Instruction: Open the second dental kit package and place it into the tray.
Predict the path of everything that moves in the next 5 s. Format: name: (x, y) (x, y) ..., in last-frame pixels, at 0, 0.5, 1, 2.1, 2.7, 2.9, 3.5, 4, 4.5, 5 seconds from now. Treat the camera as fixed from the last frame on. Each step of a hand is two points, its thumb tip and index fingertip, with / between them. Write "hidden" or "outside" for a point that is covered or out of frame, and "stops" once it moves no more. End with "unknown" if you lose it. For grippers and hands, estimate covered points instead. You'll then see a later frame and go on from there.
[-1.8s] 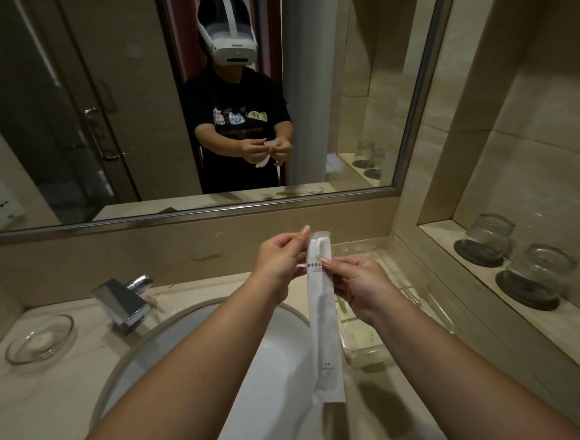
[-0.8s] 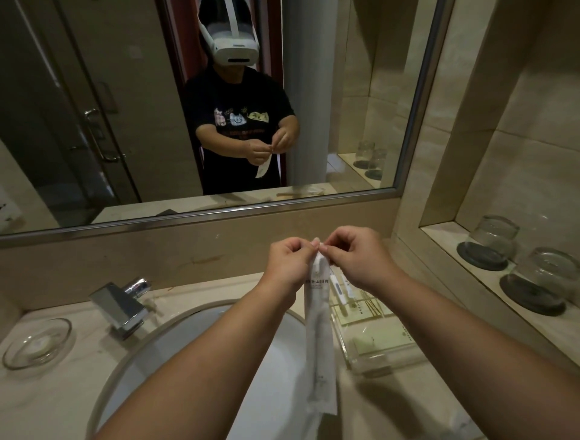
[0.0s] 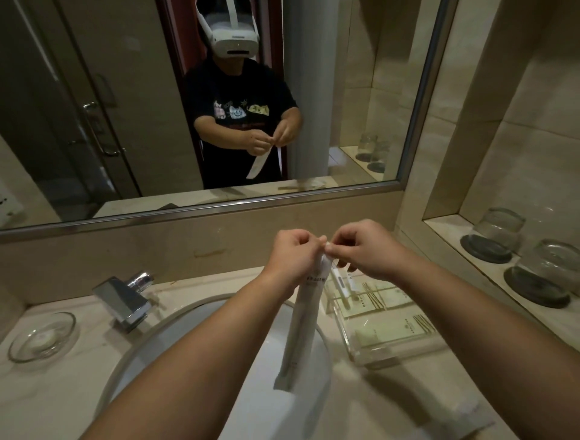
white dental kit wrapper: (303, 322) (321, 345) (333, 337) (352, 318) (352, 316) (351, 310) (342, 308) (349, 325) (329, 319) (341, 288)
white toothbrush: hidden hidden hidden (356, 250) (346, 247) (342, 245) (350, 280) (394, 244) (402, 264) (369, 233)
left hand: (324, 234)/(325, 249) (320, 251)/(316, 252) (303, 233)/(301, 251) (328, 218)/(332, 236) (330, 258)/(342, 265) (330, 256)/(342, 262) (328, 259)/(337, 268) (335, 266)/(343, 278) (316, 268)/(324, 278) (331, 251)/(335, 257)
right hand: (322, 247)/(325, 254) (325, 252)/(334, 262) (323, 268)/(334, 281) (340, 291)/(352, 282) (333, 285)/(349, 273) (346, 263)/(338, 273) (343, 276)/(340, 283) (395, 232)/(391, 231) (389, 279)/(384, 271) (357, 258)/(363, 255)

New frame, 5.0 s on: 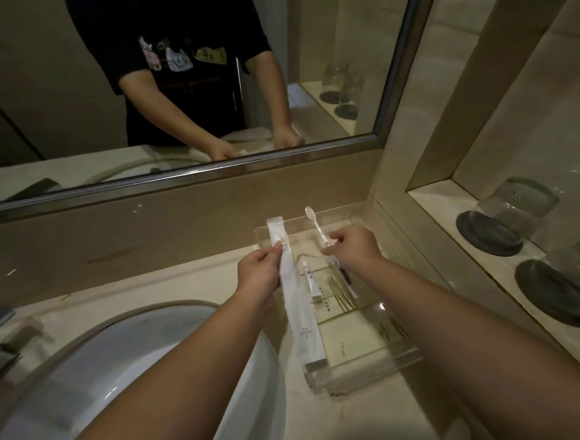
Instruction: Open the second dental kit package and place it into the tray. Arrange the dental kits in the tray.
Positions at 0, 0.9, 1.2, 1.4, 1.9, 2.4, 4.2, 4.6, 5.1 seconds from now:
white dental kit wrapper: (296, 295) (296, 304) (320, 323) (317, 332) (304, 324) (291, 316) outside stops
small white toothpaste tube: hidden hidden (343, 286) (364, 304) (347, 252) (347, 267) stops
clear acrylic tray drawer: (353, 331) (353, 331) (353, 331) (353, 331) (353, 331) (353, 331) (353, 331) (364, 332) (353, 302)
left hand: (282, 243)/(288, 251) (287, 250)/(295, 259) (310, 262)/(317, 269) (321, 273)/(323, 279) (294, 264)/(298, 273) (281, 265)/(284, 273) (351, 374)/(357, 381) (338, 386)/(347, 391) (324, 357)/(326, 344)
right hand: (319, 247)/(327, 240) (324, 230)/(322, 232) (304, 266)/(312, 263) (315, 282)/(326, 280) (346, 249)/(347, 252) (340, 260)/(352, 265) unknown

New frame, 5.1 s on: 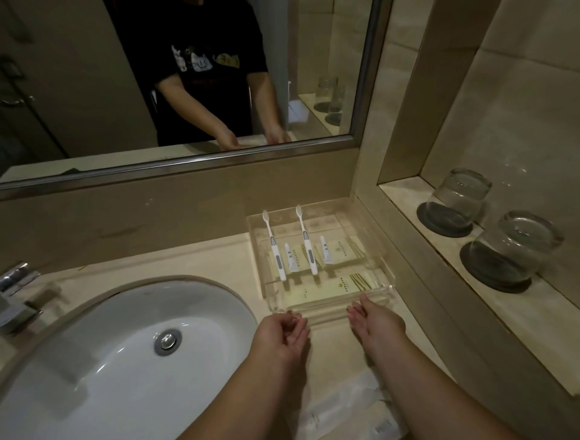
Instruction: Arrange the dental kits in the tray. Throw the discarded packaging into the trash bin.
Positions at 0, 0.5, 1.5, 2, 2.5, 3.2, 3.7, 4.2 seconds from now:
white dental kit wrapper: (337, 406) (337, 406) (337, 406) (361, 412) (364, 408) (351, 354) (172, 321) hidden
clear acrylic tray drawer: (326, 279) (319, 253) (315, 258) (315, 258) (315, 258) (315, 258) (315, 258) hidden
white dental kit wrapper: (370, 426) (370, 426) (370, 426) (370, 426) (368, 427) (352, 364) (164, 338) hidden
left hand: (296, 323)/(300, 313) (296, 302)/(297, 291) (352, 346)/(336, 331) (357, 406)/(342, 388) (355, 391)/(345, 383) (326, 352)/(321, 341) (108, 335)/(117, 343) unknown
right hand: (357, 301)/(351, 304) (346, 273)/(346, 275) (345, 278)/(343, 276) (376, 335)/(375, 340) outside/(363, 366) (377, 369)/(383, 366) (211, 310)/(202, 308) unknown

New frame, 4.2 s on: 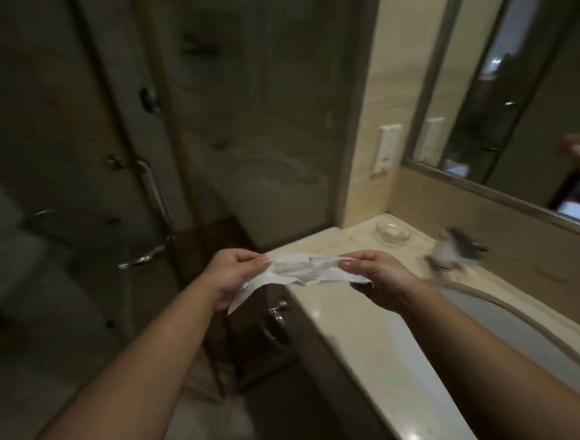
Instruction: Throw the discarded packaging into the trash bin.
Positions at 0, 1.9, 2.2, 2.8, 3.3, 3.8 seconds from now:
white dental kit wrapper: (301, 269) outside outside outside outside outside
white dental kit wrapper: (304, 274) outside outside outside outside outside
left hand: (269, 263)/(270, 263) outside outside outside outside outside
right hand: (339, 266)/(337, 261) outside outside outside outside outside

